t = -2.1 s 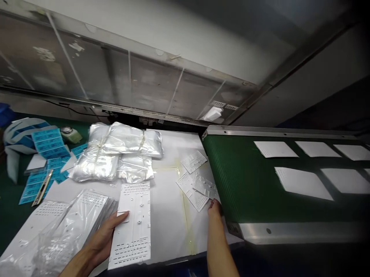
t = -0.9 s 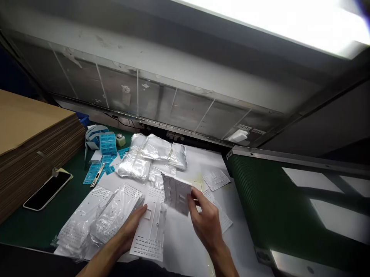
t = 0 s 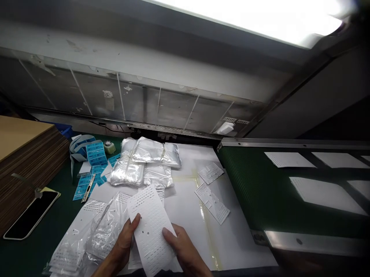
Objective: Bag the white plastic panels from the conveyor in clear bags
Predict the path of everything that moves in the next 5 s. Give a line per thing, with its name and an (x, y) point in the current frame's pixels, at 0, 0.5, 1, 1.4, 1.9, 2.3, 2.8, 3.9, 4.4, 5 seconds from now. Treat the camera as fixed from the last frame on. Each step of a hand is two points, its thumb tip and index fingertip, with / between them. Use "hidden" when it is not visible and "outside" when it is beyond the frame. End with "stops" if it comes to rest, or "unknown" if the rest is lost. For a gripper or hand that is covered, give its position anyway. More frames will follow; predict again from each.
white slotted plastic panel: (151, 229) (159, 233) (188, 226) (186, 224) (180, 220) (181, 222) (177, 224) (173, 213) (167, 201) (162, 196)
left hand: (139, 214)/(142, 207) (153, 218)/(160, 219) (163, 197)/(165, 196) (160, 192)/(161, 194) (165, 152)/(163, 150) (163, 144)/(163, 141) (160, 187)/(159, 186) (161, 181)/(159, 182) (160, 176)/(158, 178) (160, 171)/(158, 172)
right hand: (165, 230)/(156, 227) (168, 234)/(167, 226) (195, 220)/(195, 221) (192, 220)/(190, 220) (186, 216)/(185, 216) (187, 218)/(188, 218) (181, 221)/(181, 218) (179, 210)/(177, 206) (172, 199)/(172, 198) (167, 195)/(167, 195)

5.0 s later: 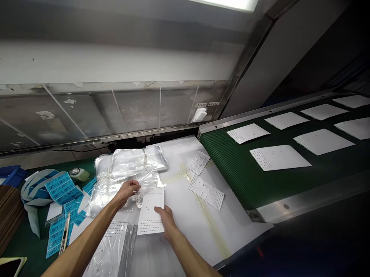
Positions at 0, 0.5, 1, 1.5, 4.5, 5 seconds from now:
white slotted plastic panel: (151, 211) (163, 216) (150, 213) (173, 225) hidden hidden
clear plastic bag: (145, 185) (146, 189) (135, 189) (96, 199) hidden hidden
left hand: (142, 185)/(141, 186) (142, 185)/(142, 189) (133, 182)/(130, 186) (84, 202)/(83, 194) unknown
right hand: (157, 208)/(158, 207) (169, 212)/(169, 207) (153, 210)/(155, 205) (179, 218)/(186, 200) unknown

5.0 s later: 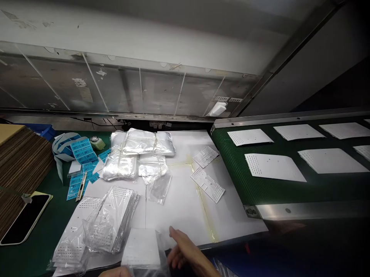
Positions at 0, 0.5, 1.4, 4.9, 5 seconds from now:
white slotted plastic panel: hidden (147, 224) (141, 234) hidden hidden
white slotted plastic panel: (274, 168) (274, 168) (274, 168) (167, 264) hidden
white slotted plastic panel: (250, 137) (250, 137) (250, 137) (136, 250) (134, 246)
clear plastic bag: hidden (148, 227) (141, 235) hidden hidden
clear plastic bag: (160, 188) (160, 188) (167, 193) (167, 183) (165, 183)
right hand: (172, 226)/(168, 238) (161, 238)/(159, 217) (180, 204)/(176, 192) (136, 221)/(118, 233) unknown

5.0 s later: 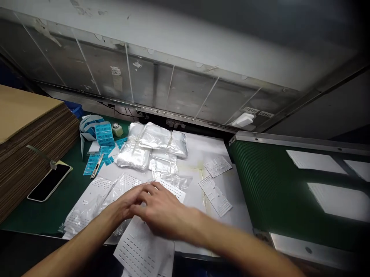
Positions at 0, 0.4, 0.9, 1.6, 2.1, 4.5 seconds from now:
white slotted plastic panel: (147, 236) (143, 223) (156, 235) (157, 227) (160, 222) (167, 248)
clear plastic bag: (179, 183) (169, 181) (157, 179) (167, 188) (166, 178) (166, 250)

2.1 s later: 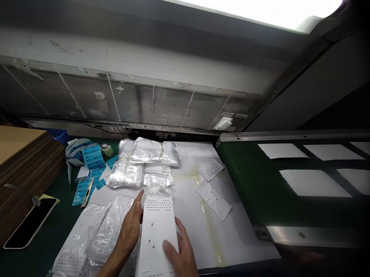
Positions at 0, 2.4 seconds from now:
white slotted plastic panel: (158, 240) (170, 270)
clear plastic bag: (158, 192) (169, 272)
right hand: (170, 239)/(176, 219) (161, 229)/(158, 225)

